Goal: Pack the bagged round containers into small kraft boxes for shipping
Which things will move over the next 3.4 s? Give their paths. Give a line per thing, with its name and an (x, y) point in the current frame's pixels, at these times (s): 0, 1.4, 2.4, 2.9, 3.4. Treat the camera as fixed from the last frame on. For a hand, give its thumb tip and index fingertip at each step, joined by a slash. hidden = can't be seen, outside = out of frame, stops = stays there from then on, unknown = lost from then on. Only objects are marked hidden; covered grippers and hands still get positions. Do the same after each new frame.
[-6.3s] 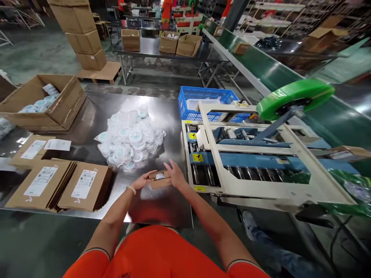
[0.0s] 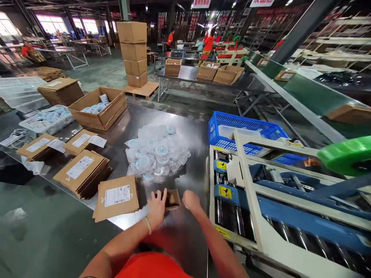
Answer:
small kraft box: (169, 199) (176, 202) (177, 202) (182, 196) (225, 172)
left hand: (162, 207)/(163, 187) (181, 212)/(180, 203) (175, 201)/(175, 195) (182, 202)/(180, 188) (232, 189)/(231, 171)

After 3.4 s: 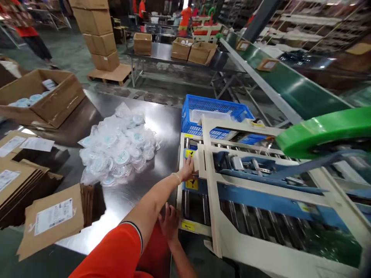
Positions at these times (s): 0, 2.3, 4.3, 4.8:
small kraft box: (53, 219) (154, 214) (135, 204) (135, 204)
bagged round container: hidden hidden (124, 156) (140, 207)
left hand: (198, 178)/(197, 159) (159, 198)/(158, 197) (128, 219)/(130, 196) unknown
right hand: (160, 211)/(164, 201) (144, 216)/(142, 218) (119, 154)/(117, 154) (143, 213)/(133, 209)

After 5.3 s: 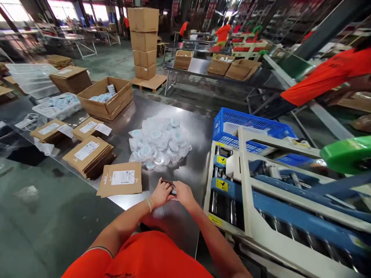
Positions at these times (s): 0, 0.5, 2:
small kraft box: (170, 189) (173, 189) (215, 170)
left hand: (174, 197)/(172, 192) (172, 195)/(174, 188) (218, 172)/(213, 162)

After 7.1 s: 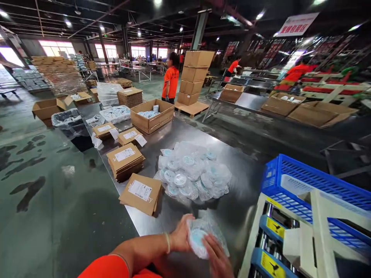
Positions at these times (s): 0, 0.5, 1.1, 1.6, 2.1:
bagged round container: (203, 238) (199, 236) (194, 234) (192, 230) hidden
left hand: (204, 254)/(200, 223) (199, 253)/(197, 236) (190, 240)/(197, 232) (189, 230)/(192, 224) (187, 237)/(190, 218)

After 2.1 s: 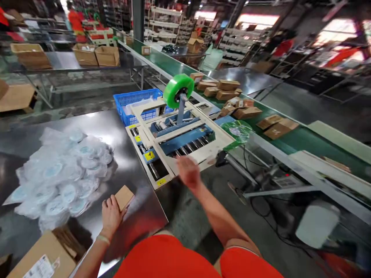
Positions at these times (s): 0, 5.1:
small kraft box: (41, 263) (115, 204)
right hand: (173, 163)/(171, 156) (124, 194)/(125, 194)

